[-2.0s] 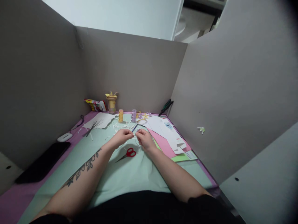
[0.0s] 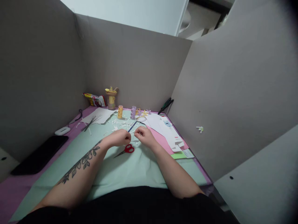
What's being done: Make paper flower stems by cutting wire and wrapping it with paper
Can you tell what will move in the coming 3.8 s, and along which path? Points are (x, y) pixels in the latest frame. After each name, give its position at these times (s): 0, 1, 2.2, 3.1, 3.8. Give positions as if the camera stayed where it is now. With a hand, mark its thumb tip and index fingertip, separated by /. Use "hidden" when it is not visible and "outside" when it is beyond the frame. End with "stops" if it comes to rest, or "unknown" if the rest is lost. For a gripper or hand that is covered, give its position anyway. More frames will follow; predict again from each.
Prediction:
left hand: (127, 141)/(129, 144) (132, 131)/(130, 134) (129, 130)/(128, 133) (128, 142)/(129, 145) (128, 129)/(128, 132)

